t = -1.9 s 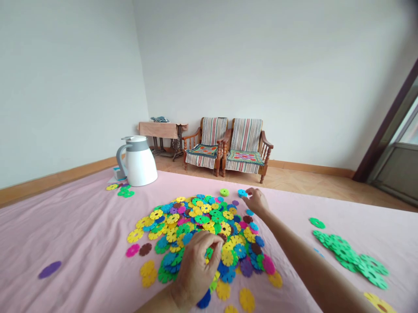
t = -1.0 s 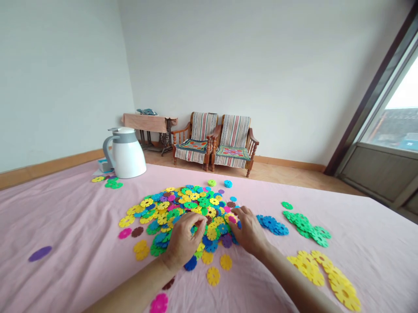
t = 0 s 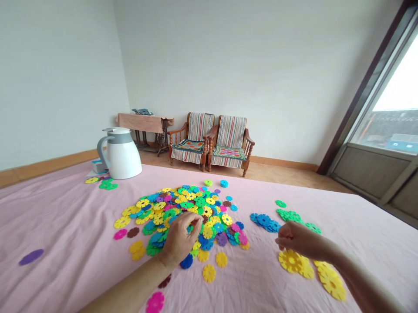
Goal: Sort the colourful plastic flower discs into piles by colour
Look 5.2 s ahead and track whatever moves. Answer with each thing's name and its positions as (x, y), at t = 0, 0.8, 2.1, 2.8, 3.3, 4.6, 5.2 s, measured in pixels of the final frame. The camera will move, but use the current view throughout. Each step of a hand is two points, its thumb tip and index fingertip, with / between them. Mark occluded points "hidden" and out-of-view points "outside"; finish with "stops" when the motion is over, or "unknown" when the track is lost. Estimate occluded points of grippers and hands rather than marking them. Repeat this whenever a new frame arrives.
blue flower disc: hidden hidden (232, 235) (260, 211) (267, 212) stops
yellow flower disc: hidden hidden hidden hidden hidden (224, 230) (295, 255)
left hand: (201, 220)/(202, 224) (200, 221)/(202, 225) (200, 220)/(202, 225) (201, 221)/(202, 225) (209, 240)/(212, 228) (205, 235)/(211, 230) (204, 230)/(210, 230)
right hand: (276, 238)/(281, 249) (231, 214)/(228, 220) (231, 239)/(227, 238) (264, 209)/(262, 211) (246, 221)/(240, 222) (224, 234)/(220, 228) (278, 235)/(283, 249)

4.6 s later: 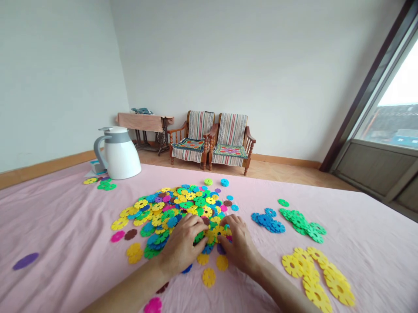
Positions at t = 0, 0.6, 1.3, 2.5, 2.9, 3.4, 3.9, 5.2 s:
yellow flower disc: (225, 231) (301, 258) hidden hidden hidden hidden hidden hidden
yellow flower disc: hidden hidden (217, 221) (286, 251) hidden hidden hidden hidden
right hand: (225, 235)/(221, 230) (282, 236)/(288, 251) (220, 225)/(220, 221) (279, 242)/(285, 250) (245, 237)/(241, 240) (215, 238)/(214, 231) (217, 238)/(217, 232) (219, 226)/(215, 223)

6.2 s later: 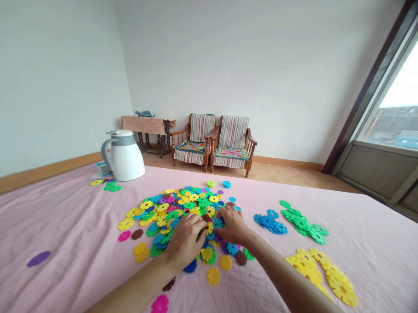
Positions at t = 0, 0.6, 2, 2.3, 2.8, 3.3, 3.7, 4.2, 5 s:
small light blue flower disc: (219, 223) (214, 221) hidden (227, 184) stops
left hand: (206, 230)/(211, 230) (211, 224)/(204, 237) (207, 230)/(209, 239) (208, 229)/(209, 238) (207, 229)/(207, 241) (207, 230)/(207, 241) (207, 229)/(208, 239) (208, 230)/(208, 241) (199, 224)/(203, 225)

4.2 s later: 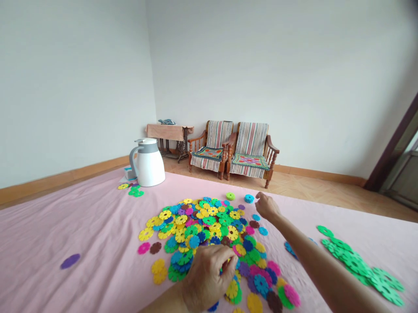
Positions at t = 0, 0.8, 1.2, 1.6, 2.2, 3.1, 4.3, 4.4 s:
green flower disc: hidden hidden hidden hidden hidden (250, 267) (262, 271) (263, 273)
left hand: (233, 256)/(233, 270) (223, 247)/(227, 248) (202, 270)/(207, 270) (222, 266)/(228, 267) (222, 264)/(223, 272) (251, 265)/(254, 275) (272, 287)/(266, 291) (272, 287)/(268, 295)
right hand: (259, 203)/(256, 199) (278, 282)/(267, 275) (273, 284)/(263, 281) (275, 285)/(265, 284) (274, 284)/(267, 290) (273, 286)/(266, 276) (281, 291)/(275, 289) (276, 292)/(273, 304)

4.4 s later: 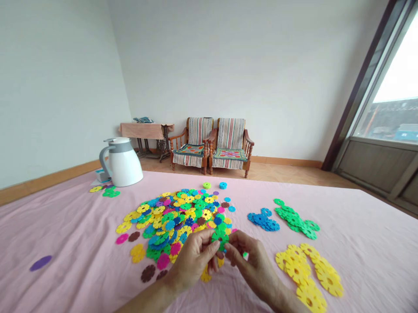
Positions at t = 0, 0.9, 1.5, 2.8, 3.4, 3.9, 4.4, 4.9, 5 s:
green flower disc: (220, 235) (218, 244) (223, 238) (230, 243) (252, 238) stops
left hand: (223, 241)/(223, 249) (221, 245)/(220, 256) (219, 241)/(220, 249) (219, 247)/(225, 237) (217, 244)/(220, 245) stops
right hand: (226, 244)/(226, 254) (221, 253)/(223, 267) (224, 243)/(227, 258) (234, 236)/(233, 239) (261, 229)/(255, 229) (262, 239)/(251, 238) (257, 240)/(249, 233) (265, 239)/(251, 241) (265, 239)/(251, 240)

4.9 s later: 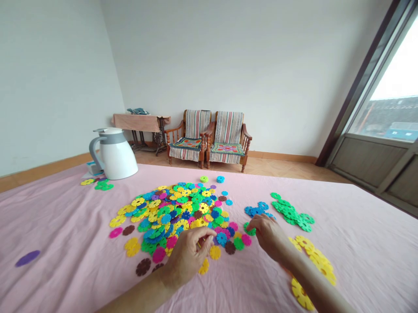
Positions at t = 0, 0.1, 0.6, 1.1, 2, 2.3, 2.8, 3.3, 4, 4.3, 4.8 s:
green flower disc: (250, 229) (250, 228) (250, 229) (250, 227) (298, 197) (284, 182) stops
green flower disc: hidden hidden hidden hidden hidden hidden hidden hidden hidden (203, 207) (223, 238)
left hand: (213, 239)/(218, 241) (213, 239)/(218, 241) (213, 239)/(217, 241) (213, 239)/(217, 240) (214, 239)/(217, 240) (211, 237)/(216, 238) (212, 236)/(216, 237) (211, 235)/(217, 232) unknown
right hand: (262, 232)/(247, 234) (262, 232)/(248, 233) (260, 226)/(248, 228) (251, 232)/(249, 226) (276, 207)/(273, 207) (236, 233)/(235, 244) (235, 235)/(234, 246) (240, 226)/(238, 233) (234, 232)/(233, 245) (234, 232)/(229, 237) (222, 244)/(220, 227)

